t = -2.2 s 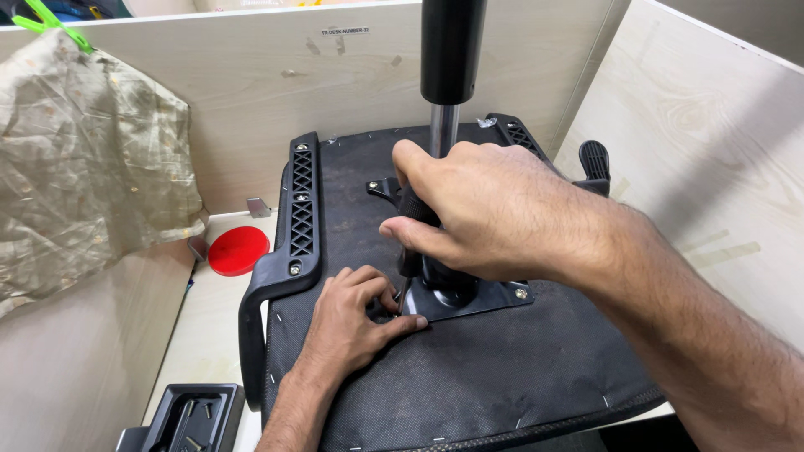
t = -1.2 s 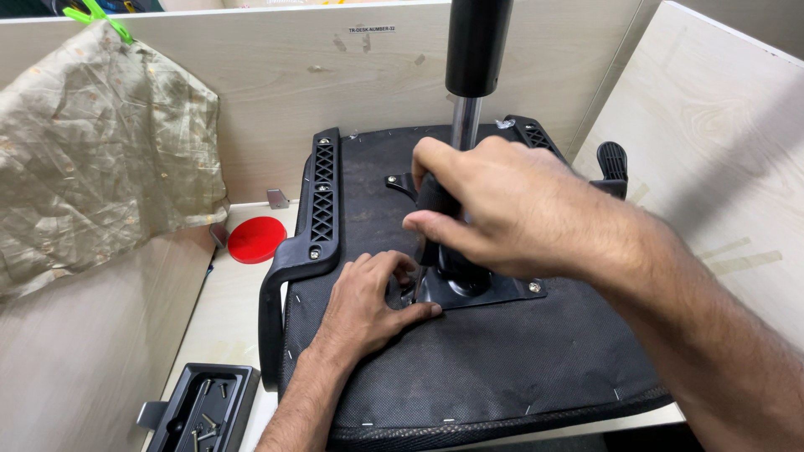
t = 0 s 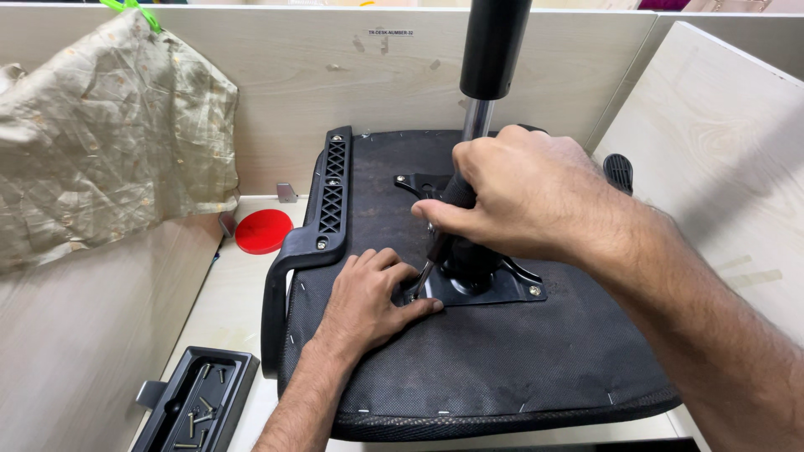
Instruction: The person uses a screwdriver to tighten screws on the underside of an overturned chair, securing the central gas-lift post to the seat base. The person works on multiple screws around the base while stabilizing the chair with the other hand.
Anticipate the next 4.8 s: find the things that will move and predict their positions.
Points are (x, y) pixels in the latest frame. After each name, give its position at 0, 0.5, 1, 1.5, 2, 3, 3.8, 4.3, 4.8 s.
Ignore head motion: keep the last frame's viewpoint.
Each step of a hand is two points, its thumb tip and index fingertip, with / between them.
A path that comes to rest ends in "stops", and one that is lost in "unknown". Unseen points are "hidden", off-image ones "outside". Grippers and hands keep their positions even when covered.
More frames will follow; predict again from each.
black-handled screwdriver: (443, 234) (641, 217) (615, 222) (615, 221) (613, 219) (618, 218) (625, 219) (622, 223) (587, 219)
left hand: (440, 313)/(412, 282) (422, 298)/(418, 276) (422, 294)/(416, 277) (422, 293)/(416, 279) (422, 292)/(415, 283) (418, 287)/(413, 281) stops
right hand: (431, 213)/(490, 206) (629, 200)/(648, 176) (624, 211)/(641, 197) (614, 213)/(632, 192) (611, 211)/(631, 192) (616, 211)/(637, 189) (624, 213)/(641, 190) (623, 218)/(642, 196) (578, 205)/(613, 190)

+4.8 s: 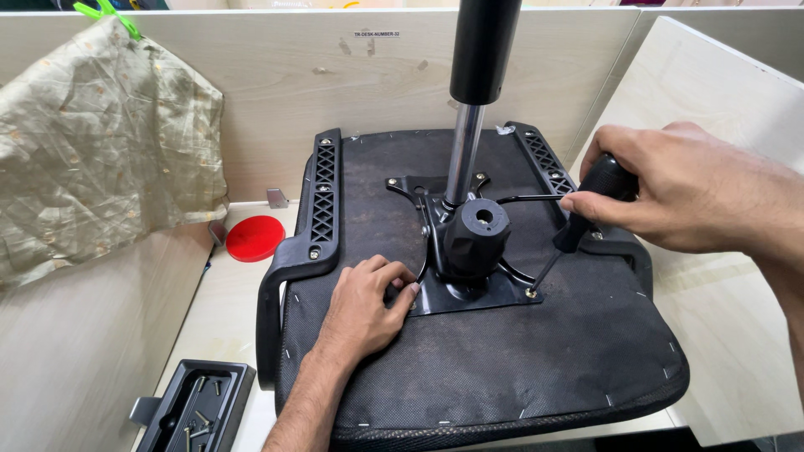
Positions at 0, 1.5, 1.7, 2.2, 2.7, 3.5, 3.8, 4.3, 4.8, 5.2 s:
black-handled screwdriver: (582, 218) (573, 222) (577, 222) (567, 233) (556, 225) (541, 237) (566, 224) (566, 231) (571, 227) (609, 234)
left hand: (414, 290)/(409, 288) (504, 265)/(452, 207) (501, 265)/(453, 207) (499, 266)/(451, 205) (497, 264)/(451, 205) (496, 265)/(452, 206) (496, 264)/(451, 204) (496, 262)/(452, 205) (495, 264)/(453, 205) (497, 274)/(455, 209)
right hand: (572, 205)/(607, 189) (566, 218)/(602, 184) (574, 213)/(618, 192) (564, 162)/(580, 200) (547, 144)/(555, 181) (545, 195)/(522, 211) (577, 154)/(592, 188) (584, 153)/(590, 190) (589, 150)/(591, 185) (591, 185)/(606, 152)

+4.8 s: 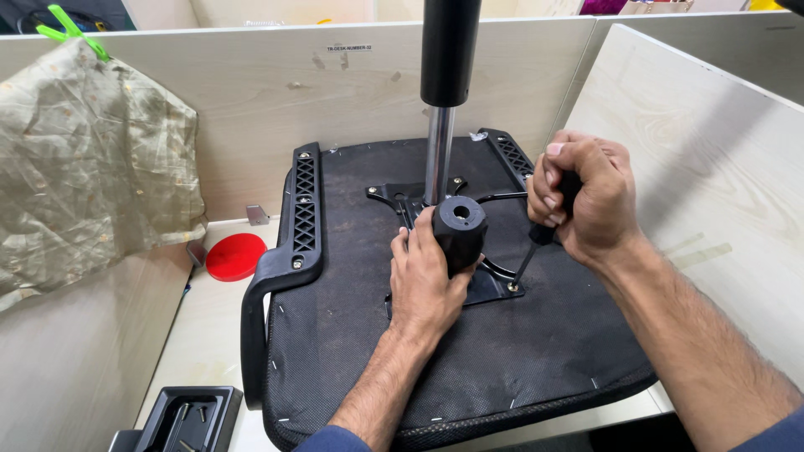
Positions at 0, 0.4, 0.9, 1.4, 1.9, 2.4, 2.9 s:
black-handled screwdriver: (546, 222) (585, 227) (537, 268) stops
left hand: (478, 263)/(434, 207) (480, 273)/(435, 211) (447, 296)/(418, 234) (379, 266)/(372, 187) (382, 261)/(377, 170) (385, 252)/(384, 164) (386, 252)/(382, 162)
right hand: (559, 147)/(563, 181) (565, 180)/(577, 149) (498, 260)/(502, 221) (527, 249)/(534, 201) (525, 227)/(532, 180) (529, 220)/(538, 171) (540, 227)/(549, 175)

